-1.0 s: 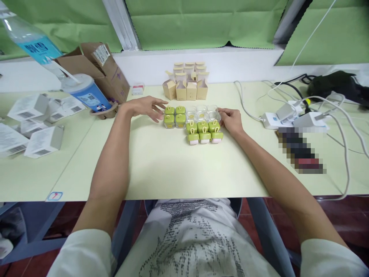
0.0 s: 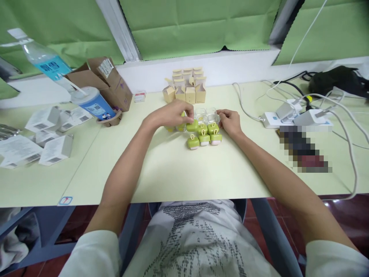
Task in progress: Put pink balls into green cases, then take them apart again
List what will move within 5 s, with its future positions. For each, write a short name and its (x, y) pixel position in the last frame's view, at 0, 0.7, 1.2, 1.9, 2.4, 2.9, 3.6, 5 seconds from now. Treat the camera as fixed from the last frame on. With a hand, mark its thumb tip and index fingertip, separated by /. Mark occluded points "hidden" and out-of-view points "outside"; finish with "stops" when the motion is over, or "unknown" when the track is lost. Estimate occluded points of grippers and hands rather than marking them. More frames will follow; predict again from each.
green case with loop: (192, 125) (189, 109) (191, 111) (191, 110) (191, 113) (190, 116) hidden hidden
green case with loop: (193, 142) (193, 142) (193, 142) (193, 142) (193, 142) (193, 142) (193, 142) (193, 118)
left hand: (192, 122)/(190, 122) (187, 105)/(188, 105) (189, 105)/(190, 106) (188, 104)/(189, 106) (189, 108)/(189, 110) (191, 114)/(194, 109) (194, 124)/(194, 116) (191, 126)/(191, 120)
right hand: (218, 114)/(214, 114) (218, 115)/(215, 115) (218, 114)/(215, 114) (218, 115)/(214, 115) (218, 115)/(214, 115) (219, 116)/(214, 115) (219, 115)/(214, 115) (275, 131)/(276, 134)

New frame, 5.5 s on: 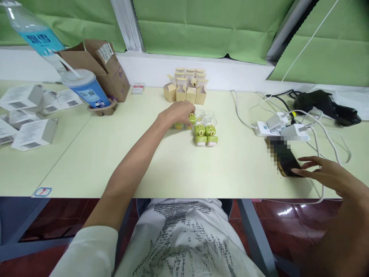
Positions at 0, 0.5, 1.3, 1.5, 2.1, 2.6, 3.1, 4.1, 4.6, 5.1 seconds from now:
green case with loop: (199, 130) (199, 130) (199, 130) (199, 130) (200, 131) (207, 103) (200, 110) (201, 110) (201, 114) (199, 114)
left hand: (189, 127)/(190, 120) (188, 129)/(191, 118) (188, 125)/(188, 123) (187, 125)/(189, 122) (198, 127)/(198, 127) (203, 99)/(203, 100) (200, 106)/(201, 109) (200, 104)/(202, 109) (200, 109)/(201, 111) (199, 113)/(199, 112)

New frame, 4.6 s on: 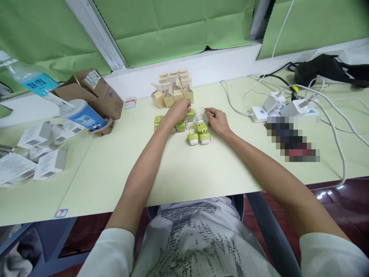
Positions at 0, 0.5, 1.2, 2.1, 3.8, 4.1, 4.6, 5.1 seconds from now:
green case with loop: (193, 139) (193, 139) (193, 139) (191, 117) (193, 123) stops
green case with loop: (202, 129) (202, 129) (202, 129) (202, 129) (202, 129) (202, 118) (198, 107) (200, 108)
left hand: (188, 109)/(190, 110) (189, 112)/(188, 112) (189, 137)/(189, 129) (191, 122)/(191, 116) unknown
right hand: (205, 111)/(202, 111) (204, 112)/(201, 111) (204, 113)/(201, 114) (205, 112)/(202, 114) (200, 122)/(202, 122) (200, 111)/(206, 113) (195, 102)/(202, 103) (199, 104)/(200, 105)

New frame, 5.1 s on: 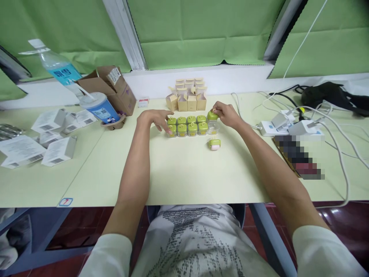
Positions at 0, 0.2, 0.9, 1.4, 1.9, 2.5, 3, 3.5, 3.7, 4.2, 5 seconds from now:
green case with loop: (214, 144) (214, 144) (214, 144) (214, 144) (214, 144) (213, 147) (214, 122) (214, 124) (214, 124) (215, 127) (214, 129)
left hand: (172, 136)/(174, 113) (172, 137)/(173, 113) (171, 136)/(176, 122) stops
right hand: (213, 112)/(213, 113) (213, 114)/(211, 115) (210, 117)/(210, 118) (207, 112)/(205, 114) (205, 113)/(203, 115) (216, 156)/(212, 144) (217, 128)/(209, 122) (217, 130)/(209, 123) (217, 130)/(210, 122) (216, 134)/(210, 126) (216, 131)/(212, 128)

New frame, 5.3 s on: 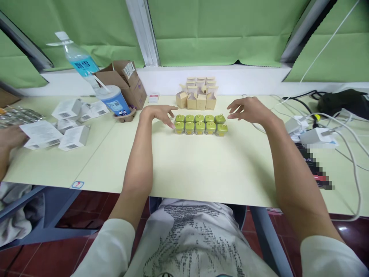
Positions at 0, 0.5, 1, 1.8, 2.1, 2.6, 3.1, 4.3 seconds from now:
green case with loop: (211, 128) (211, 128) (211, 128) (211, 128) (211, 127) (211, 127) (211, 133) (211, 137)
green case with loop: (222, 129) (222, 129) (222, 129) (222, 129) (221, 129) (221, 129) (222, 132) (222, 137)
left hand: (175, 129)/(178, 108) (175, 129)/(180, 116) (179, 131)/(177, 109) (179, 109)/(180, 109) (181, 109)/(185, 114) (186, 111)/(189, 113) (188, 117)/(188, 116) (188, 139)/(183, 103)
right hand: (226, 119)/(225, 112) (215, 123)/(222, 120) (225, 127)/(222, 107) (225, 107)/(216, 109) (223, 107)/(215, 113) (218, 112)/(213, 116) (220, 114)/(213, 122) (199, 142)/(195, 114)

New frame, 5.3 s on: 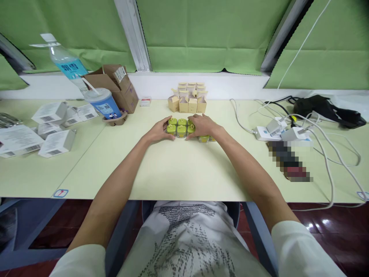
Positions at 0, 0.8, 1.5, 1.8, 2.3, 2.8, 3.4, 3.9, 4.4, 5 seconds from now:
green case with loop: (204, 138) (204, 138) (204, 138) (204, 138) (204, 134) (204, 130) stops
green case with loop: (213, 139) (213, 139) (213, 139) (213, 139) (211, 133) (211, 130) (213, 131) stops
left hand: (176, 140)/(173, 116) (174, 138)/(171, 117) (173, 140)/(170, 119) (172, 140)/(171, 119) (173, 141)/(171, 119) (174, 140)/(171, 119) (173, 141)/(171, 118) (172, 139)/(172, 121) (173, 140)/(172, 125) (173, 140)/(173, 127)
right hand: (186, 140)/(188, 122) (182, 138)/(185, 120) (192, 138)/(192, 123) (191, 138)/(192, 121) (200, 143)/(200, 122) (199, 138)/(202, 120) (207, 141)/(208, 114) (210, 139)/(210, 119) unknown

